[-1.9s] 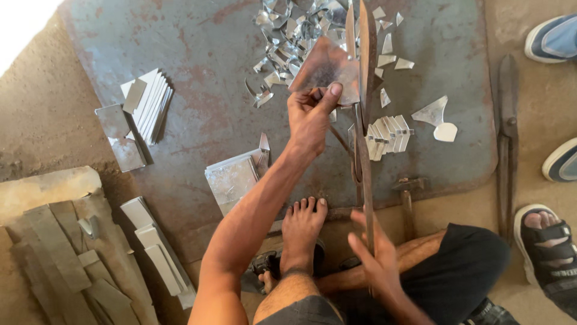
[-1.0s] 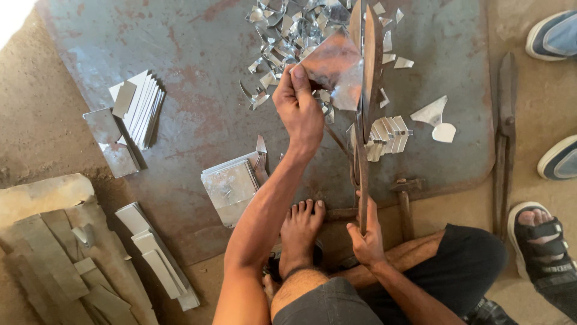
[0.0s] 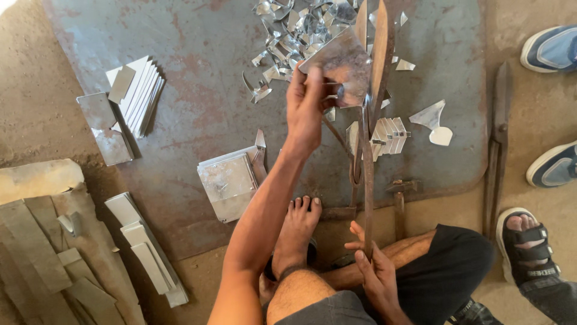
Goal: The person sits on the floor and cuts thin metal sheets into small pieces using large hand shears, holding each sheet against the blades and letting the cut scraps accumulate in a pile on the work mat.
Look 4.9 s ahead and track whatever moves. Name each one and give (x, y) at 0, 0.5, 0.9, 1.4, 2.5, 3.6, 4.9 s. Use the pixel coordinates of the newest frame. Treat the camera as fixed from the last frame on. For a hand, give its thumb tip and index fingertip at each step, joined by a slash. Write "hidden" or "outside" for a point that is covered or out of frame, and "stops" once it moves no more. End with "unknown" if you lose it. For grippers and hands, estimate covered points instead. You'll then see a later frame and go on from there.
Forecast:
thin shiny metal sheet: (343, 65) (346, 41) (345, 63) (345, 63) (349, 59) (355, 54) (357, 67)
left hand: (320, 71)/(321, 62) (351, 60)/(329, 33) (350, 83)/(326, 59) (347, 87)/(325, 62) (313, 60)/(346, 38) (320, 41)/(337, 20) (327, 47)/(343, 34)
right hand: (358, 255)/(350, 243) (356, 260)/(347, 248) (363, 267)/(352, 250) (345, 232)/(347, 210) (345, 233)/(340, 215) (349, 233)/(341, 221) (351, 255)/(340, 245)

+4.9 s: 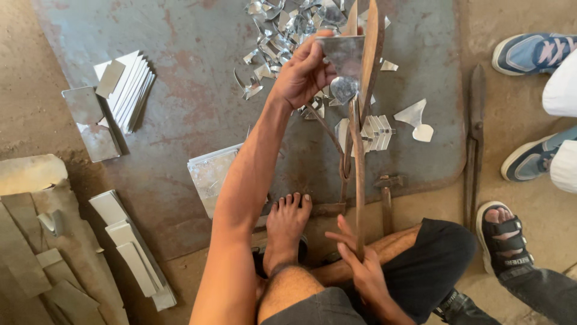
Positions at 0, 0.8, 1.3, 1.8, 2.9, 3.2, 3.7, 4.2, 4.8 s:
thin shiny metal sheet: (344, 63) (360, 62) (359, 64) hidden (353, 76) (350, 82) (355, 79) (357, 79) (353, 70)
left hand: (316, 43)/(332, 32) (361, 25)/outside (369, 28)/(373, 26) (448, 77)/(420, 28) (369, 18)/(365, 1) (357, 23)/(368, 49) (357, 20)/(373, 41) (341, 23)/(358, 31) (317, 48)/(338, 69)
right hand: (341, 246)/(330, 236) (337, 225)/(348, 194) (337, 220)/(347, 190) (338, 217)/(346, 189) (339, 201)/(354, 176) (339, 209)/(335, 200) (336, 213)/(345, 192) (347, 215)/(354, 190) (343, 211)/(351, 193)

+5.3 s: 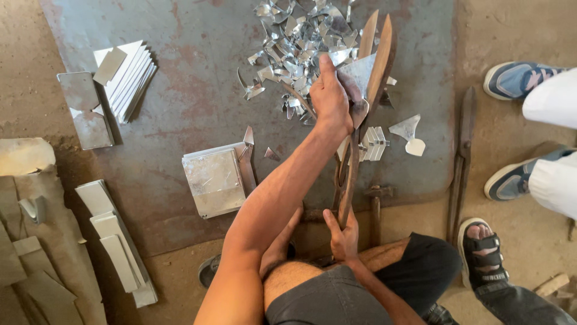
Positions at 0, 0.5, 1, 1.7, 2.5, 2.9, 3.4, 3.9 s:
thin shiny metal sheet: (357, 83) (357, 82) (355, 84) (348, 100) (348, 100) (327, 114) (316, 145) (418, 137)
left hand: (321, 58)/(346, 80) (319, 64)/(345, 84) (320, 72)/(345, 82) (314, 84)/(333, 107) (311, 81)/(333, 99) (287, 92)/(310, 108) (271, 135)/(293, 139) (290, 214)/(291, 214)
right hand: (326, 213)/(336, 193) (326, 205)/(333, 192) (329, 205)/(332, 191) (328, 217)/(335, 192) (327, 214)/(334, 193) (327, 196)/(346, 176) (345, 175)/(331, 166) (424, 144)/(419, 145)

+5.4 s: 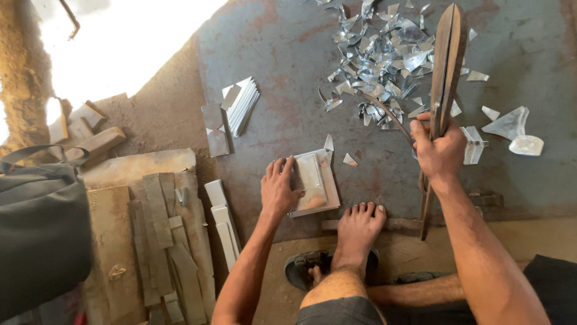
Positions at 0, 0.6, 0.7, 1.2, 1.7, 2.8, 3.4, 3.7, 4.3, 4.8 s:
square shiny metal sheet: (305, 183) (375, 175) (407, 171) (391, 36) (454, 44) (457, 46) (452, 52) (449, 58) (440, 60) (439, 60)
left hand: (303, 196)/(290, 156) (355, 169)/(352, 164) (382, 164)/(380, 156) (372, 70)/(368, 61) (424, 65)/(422, 51) (426, 68)/(420, 52) (424, 65)/(427, 73) (423, 70)/(422, 82) (423, 75)/(423, 91) (422, 79)/(423, 95)
right hand: (414, 123)/(419, 120) (417, 175)/(415, 163) (425, 176)/(418, 171) (422, 204)/(449, 181) (418, 242)/(408, 237) (411, 228)/(426, 208) (415, 236)/(421, 215) (412, 229)/(430, 209) (415, 220)/(424, 203) (419, 216)/(423, 203)

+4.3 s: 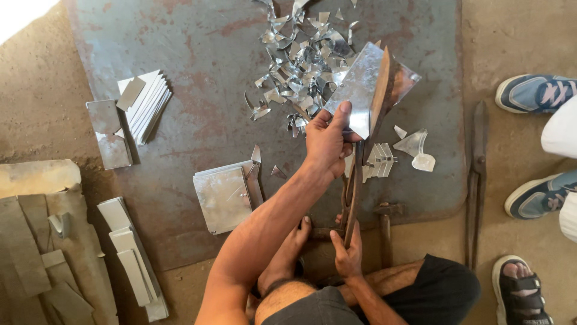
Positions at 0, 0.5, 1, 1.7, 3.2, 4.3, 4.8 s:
large hand shears with stand: (359, 153) (357, 154) (357, 152) (358, 158) (359, 162) stops
square shiny metal sheet: (361, 90) (360, 91) (357, 98) (356, 119) (360, 114) (351, 129) (353, 126)
left hand: (346, 103)/(345, 117) (344, 107)/(344, 122) (370, 46)/(357, 66) (368, 71)/(356, 91) (330, 100)/(350, 107) (349, 132)/(353, 118) (351, 132)/(354, 123)
right hand: (333, 232)/(341, 215) (337, 226)/(340, 213) (334, 228)/(341, 211) (332, 237)/(347, 214) (335, 240)/(348, 212) (349, 297)/(348, 265) (348, 264)/(346, 244)

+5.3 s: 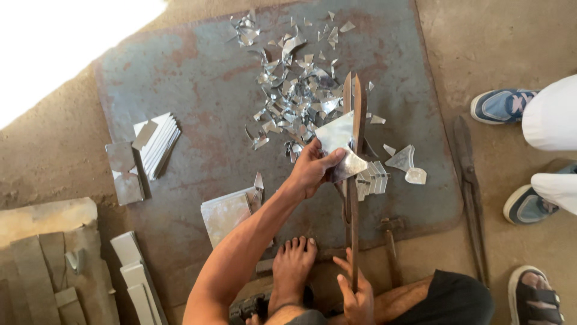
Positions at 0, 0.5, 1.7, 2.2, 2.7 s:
square shiny metal sheet: (340, 146) (334, 141) (334, 151) (325, 144) (324, 136)
left hand: (341, 150)/(341, 138) (337, 141)/(337, 128) (335, 156)/(332, 144) (329, 147)/(330, 133) (324, 142)/(330, 126)
right hand: (342, 277)/(339, 259) (343, 272)/(337, 262) (342, 285)/(336, 269) (337, 265)/(348, 247) (339, 249)/(348, 235)

